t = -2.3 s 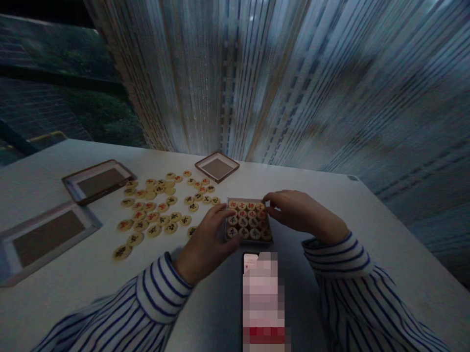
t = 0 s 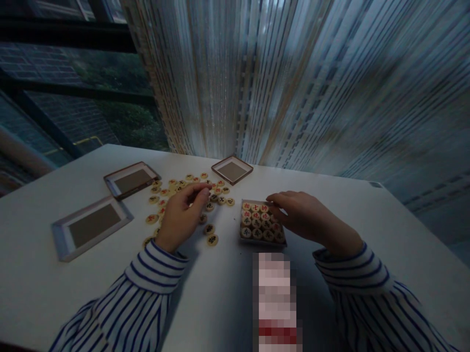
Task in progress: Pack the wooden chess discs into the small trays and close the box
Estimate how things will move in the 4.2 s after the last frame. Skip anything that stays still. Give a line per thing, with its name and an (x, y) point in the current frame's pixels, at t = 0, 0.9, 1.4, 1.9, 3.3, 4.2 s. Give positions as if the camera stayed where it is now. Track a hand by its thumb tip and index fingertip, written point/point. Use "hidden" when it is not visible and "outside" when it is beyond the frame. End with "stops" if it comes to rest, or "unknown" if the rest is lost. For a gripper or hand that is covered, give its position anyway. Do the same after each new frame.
round wooden chess disc with black character: (202, 219) (202, 219) (203, 218) (203, 213) (233, 223) (233, 219)
left hand: (209, 190)/(212, 188) (204, 220)/(208, 207) (204, 220)/(209, 211) (206, 217)/(209, 208) (234, 231)/(233, 211) (232, 220)/(231, 209)
right hand: (272, 208)/(267, 204) (257, 213)/(250, 209) (257, 213)/(252, 210) (257, 212)/(253, 210) (243, 230)/(238, 224) (240, 227)/(242, 223)

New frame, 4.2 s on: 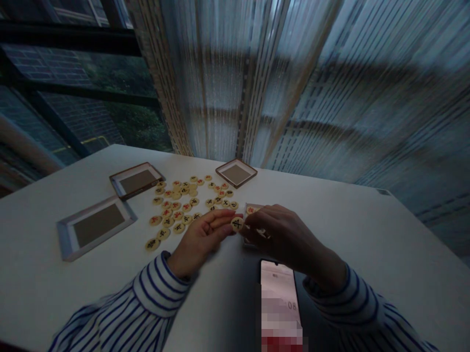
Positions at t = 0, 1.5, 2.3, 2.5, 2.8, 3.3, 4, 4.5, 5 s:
round wooden chess disc with black character: (237, 224) (239, 228) (276, 218) (283, 220) (284, 221) (283, 225) (283, 224) (283, 224) (275, 225)
left hand: (236, 226)/(235, 214) (236, 224)/(239, 221) (253, 214)/(253, 211) (255, 225)/(257, 217) (252, 234)/(256, 221) stops
right hand: (244, 233)/(246, 229) (241, 237)/(242, 226) (278, 225)/(277, 218) (285, 228)/(281, 223) (286, 231)/(286, 233) (288, 235)/(284, 234) (289, 235)/(284, 234) (290, 233)/(283, 234) (281, 229)/(274, 230)

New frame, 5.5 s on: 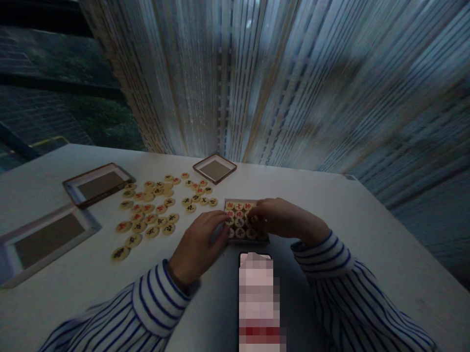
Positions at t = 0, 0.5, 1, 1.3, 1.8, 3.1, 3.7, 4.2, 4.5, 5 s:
round wooden chess disc with black character: (173, 218) (173, 218) (173, 218) (173, 218) (173, 218) (173, 218) (173, 218) (174, 220) (180, 210) (197, 214)
left hand: (226, 229)/(231, 218) (226, 227)/(229, 217) (230, 242)/(230, 213) (227, 241)/(232, 214) (228, 240)/(233, 214) (167, 206)/(172, 200) (175, 219)/(174, 210) (173, 220)/(175, 211) (176, 214)/(177, 202) (195, 223)/(190, 204)
right hand: (259, 222)/(254, 225) (262, 214)/(257, 212) (266, 203)/(261, 196) (265, 207)/(262, 204) (267, 208)/(263, 207) (225, 202)/(221, 200) (215, 206)/(212, 201) (212, 209)/(210, 203) (212, 209)/(211, 203) (210, 213)/(205, 211)

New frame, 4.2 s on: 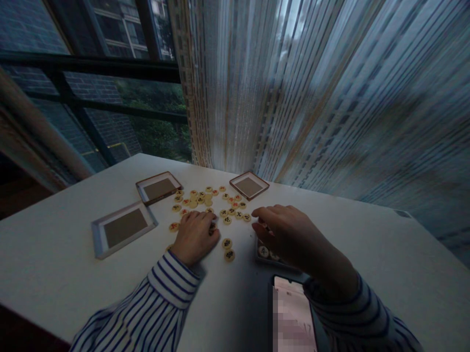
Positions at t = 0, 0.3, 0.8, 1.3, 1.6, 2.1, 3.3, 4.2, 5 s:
round wooden chess disc with black character: (212, 228) (220, 220) (238, 227) (240, 228) (240, 226) (242, 228) (292, 231) (302, 226) (296, 232)
left hand: (216, 228)/(216, 220) (221, 224)/(222, 213) (241, 235)/(236, 217) (242, 236)/(238, 217) (239, 230)/(235, 215) (239, 232)/(235, 218) (253, 242)/(249, 233) (275, 242)/(278, 214) (266, 259)/(277, 223)
right hand: (258, 226)/(254, 220) (258, 225)/(254, 219) (255, 229)/(249, 226) (248, 235)/(246, 229) (248, 231)/(251, 230) (246, 236)/(243, 225) (294, 237)/(296, 233) (305, 231)/(304, 228) (297, 238)/(294, 234)

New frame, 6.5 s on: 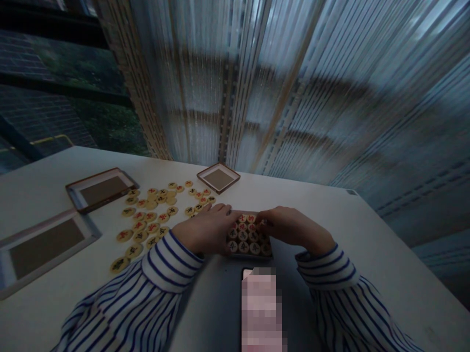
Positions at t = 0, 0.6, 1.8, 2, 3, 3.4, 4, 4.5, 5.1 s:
round wooden chess disc with black character: (259, 222) (259, 223) (263, 229) (264, 230) (264, 235) stops
right hand: (263, 226)/(258, 226) (263, 227)/(257, 227) (266, 236)/(262, 231) (266, 236)/(264, 232) (270, 231)/(259, 225) (270, 233)/(262, 227) (269, 249)/(260, 242) stops

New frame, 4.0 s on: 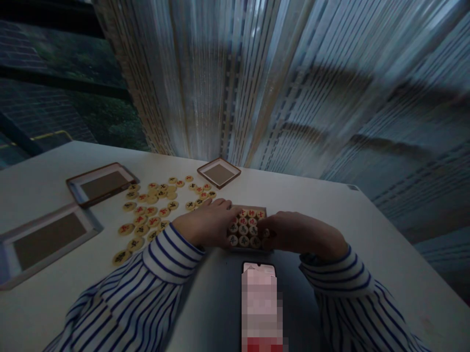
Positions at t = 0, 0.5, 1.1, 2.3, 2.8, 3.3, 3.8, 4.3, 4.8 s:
left hand: (231, 248)/(243, 213) (230, 249)/(243, 213) (231, 249)/(243, 213) (230, 240)/(237, 211) (224, 251)/(228, 225) (224, 249)/(231, 229) (224, 248)/(230, 229) (226, 249)/(229, 230) (197, 213)/(199, 207)
right hand: (270, 242)/(260, 236) (269, 244)/(264, 241) (269, 243)/(262, 238) (279, 226)/(274, 214) (273, 247)/(269, 228) (271, 248)/(268, 231) (270, 249)/(267, 233) (271, 249)/(268, 235) (282, 241)/(279, 242)

